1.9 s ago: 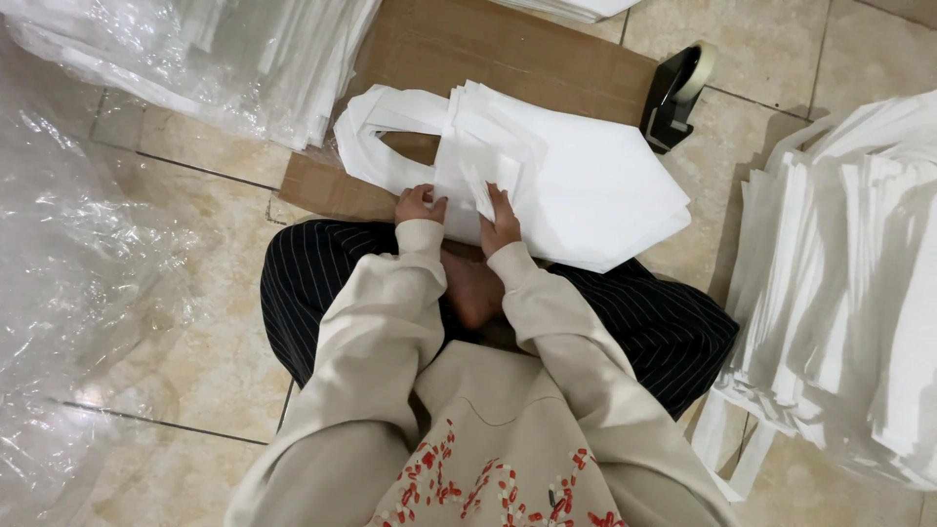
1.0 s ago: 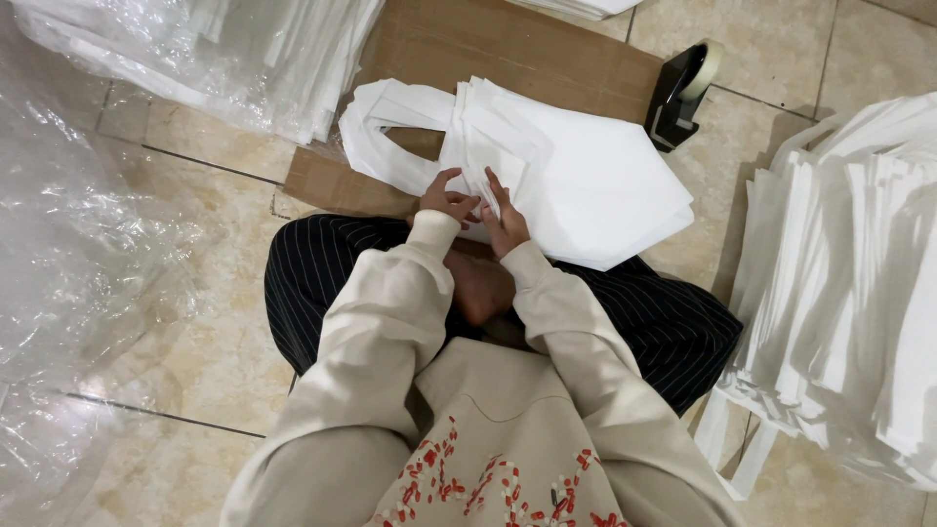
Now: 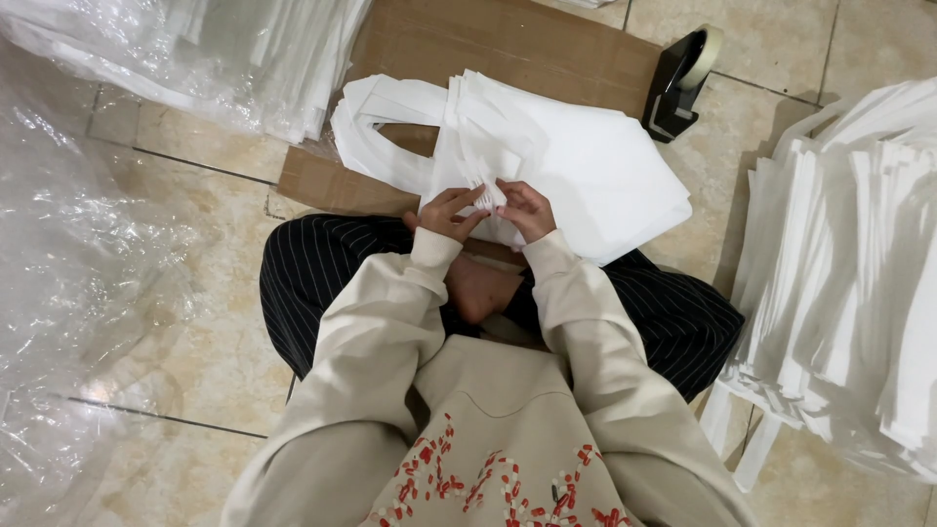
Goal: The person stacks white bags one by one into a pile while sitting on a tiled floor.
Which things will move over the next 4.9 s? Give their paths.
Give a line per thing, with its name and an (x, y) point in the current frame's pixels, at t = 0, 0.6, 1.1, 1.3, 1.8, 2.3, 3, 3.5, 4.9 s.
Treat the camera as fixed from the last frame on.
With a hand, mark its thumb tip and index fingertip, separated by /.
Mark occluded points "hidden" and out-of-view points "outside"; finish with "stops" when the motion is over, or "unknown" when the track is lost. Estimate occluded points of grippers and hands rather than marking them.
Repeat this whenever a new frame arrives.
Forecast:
left hand: (485, 210)/(483, 187) (480, 209)/(473, 185) (476, 217)/(463, 173) (468, 225)/(457, 169) (433, 200)/(419, 167) (421, 188)/(408, 163) (460, 208)/(471, 185) (437, 195)/(434, 175) (466, 204)/(455, 174)
right hand: (495, 211)/(500, 189) (481, 204)/(485, 182) (485, 211)/(479, 189) (474, 220)/(490, 182) (498, 191)/(513, 173) (527, 187)/(545, 190) (572, 174)/(596, 161) (487, 220)/(482, 172) (464, 231)/(487, 174)

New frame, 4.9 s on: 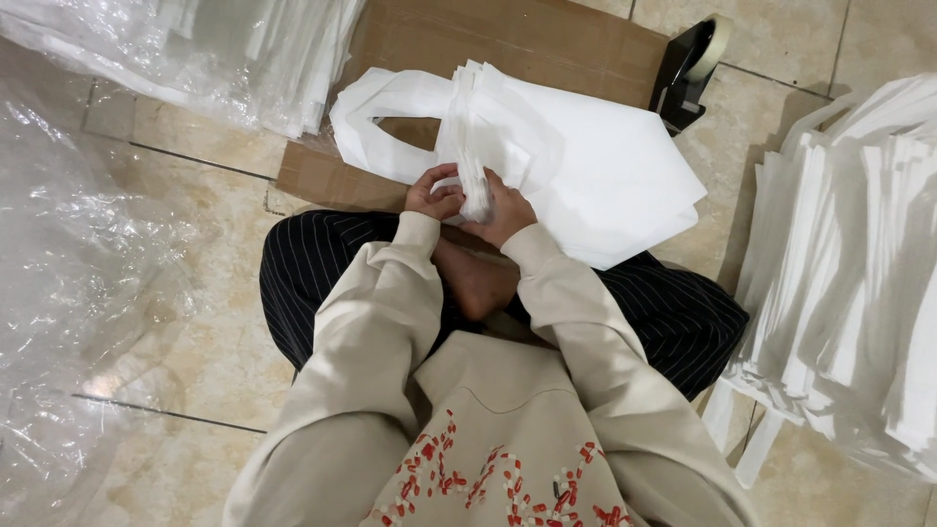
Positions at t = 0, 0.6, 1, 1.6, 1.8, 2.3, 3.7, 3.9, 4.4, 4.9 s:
left hand: (465, 199)/(453, 169) (422, 183)/(408, 167) (425, 181)/(407, 159) (424, 168)/(369, 137) (416, 162)/(365, 122) (464, 200)/(466, 172) (441, 176)/(436, 175) (441, 176)/(436, 174) (456, 174)/(453, 172) (386, 165)/(367, 154)
right hand: (462, 227)/(485, 169) (501, 191)/(514, 170) (507, 197)/(520, 174) (514, 197)/(521, 173) (516, 198)/(522, 176) (579, 173)/(606, 165) (510, 183)/(527, 156) (537, 181)/(562, 158) (462, 215)/(481, 157) (507, 187)/(519, 159)

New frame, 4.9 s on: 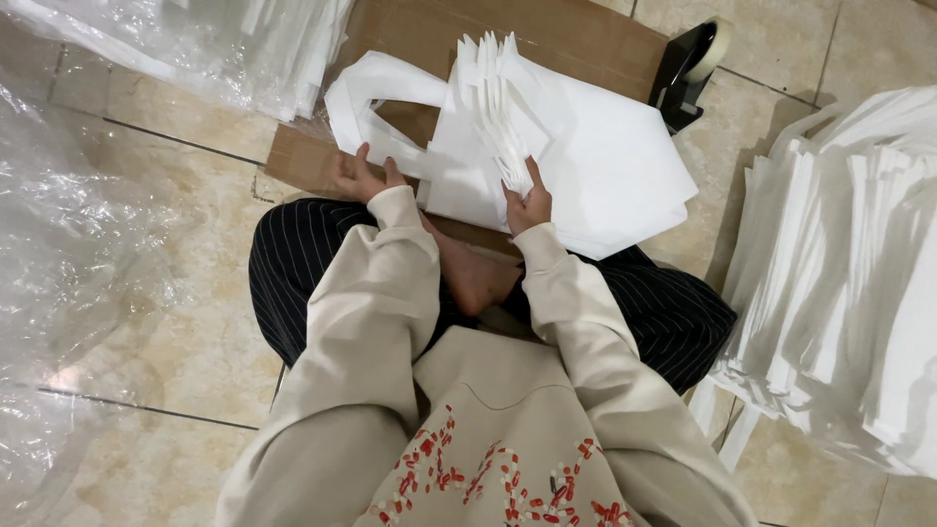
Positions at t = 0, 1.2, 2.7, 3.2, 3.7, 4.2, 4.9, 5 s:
stack of white tote bags: (548, 151) (569, 154) (564, 154) (558, 153) (560, 153) (558, 155) (570, 146) (569, 147)
left hand: (385, 156)/(365, 144) (480, 217)/(473, 213) (448, 168)/(448, 154) (393, 155)/(372, 141) (405, 156)/(376, 128) (455, 168)/(435, 139) (450, 179)/(432, 146) (442, 175)/(440, 148)
right hand: (510, 184)/(523, 156) (581, 170)/(614, 153) (494, 188)/(507, 148) (512, 185)/(531, 158) (513, 186)/(530, 161) (516, 184)/(532, 159) (606, 154)/(613, 144) (594, 160)/(601, 149)

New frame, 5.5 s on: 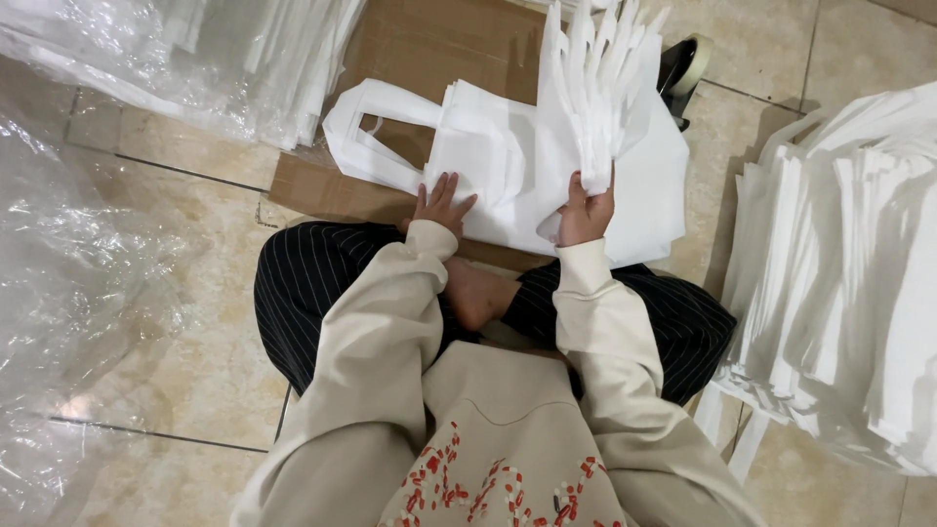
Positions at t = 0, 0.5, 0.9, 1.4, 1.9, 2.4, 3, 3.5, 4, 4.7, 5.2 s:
left hand: (459, 225)/(475, 199) (439, 202)/(427, 170) (450, 190)/(452, 175) (451, 189)/(453, 170) (446, 183)/(443, 162) (376, 168)/(367, 161) (405, 170)/(387, 163) (475, 224)/(474, 187) (430, 180)/(423, 162) (443, 185)/(442, 170) (422, 181)/(413, 167)
right hand: (582, 175)/(603, 155) (503, 207)/(516, 174) (539, 186)/(565, 166) (496, 217)/(501, 174) (477, 220)/(495, 168) (505, 206)/(514, 172) (515, 207)/(525, 174) (567, 173)/(599, 151) (493, 217)/(493, 174) (460, 234)/(495, 174) (521, 204)/(538, 173)

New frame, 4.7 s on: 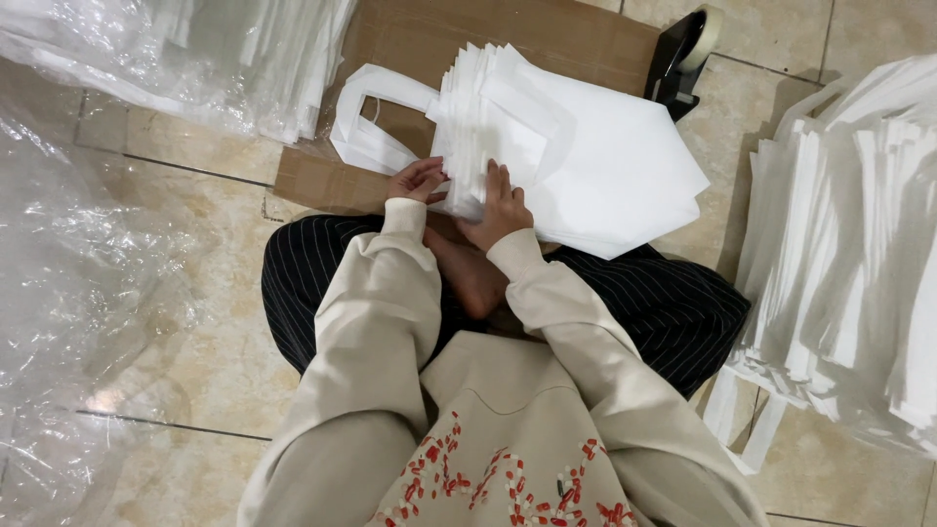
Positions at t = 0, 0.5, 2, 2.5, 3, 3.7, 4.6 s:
left hand: (442, 174)/(439, 159) (421, 172)/(412, 157) (474, 217)/(469, 192) (445, 183)/(444, 169) (433, 194)/(424, 182) (435, 190)/(434, 198) (427, 157)/(406, 136)
right hand: (459, 224)/(492, 161) (520, 191)/(537, 160) (595, 168)/(613, 151) (530, 187)/(543, 159) (478, 214)/(481, 166) (481, 218)/(479, 160) (530, 169)/(556, 151)

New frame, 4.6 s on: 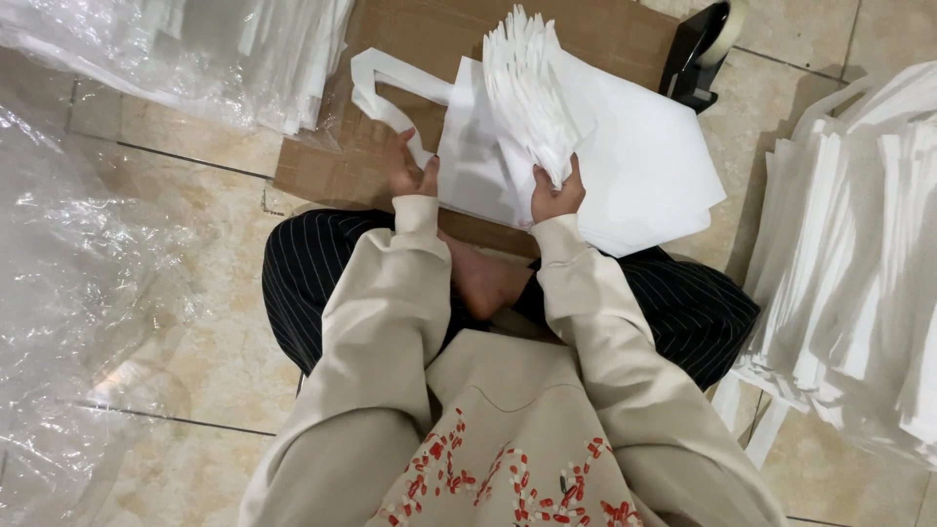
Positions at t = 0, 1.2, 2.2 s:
stack of white tote bags: (577, 149) (568, 143) (555, 162)
left hand: (431, 152)/(410, 130) (482, 125)/(412, 101) (484, 147)/(435, 127)
right hand: (538, 167)/(566, 148) (491, 221)/(516, 156) (650, 189)/(661, 192)

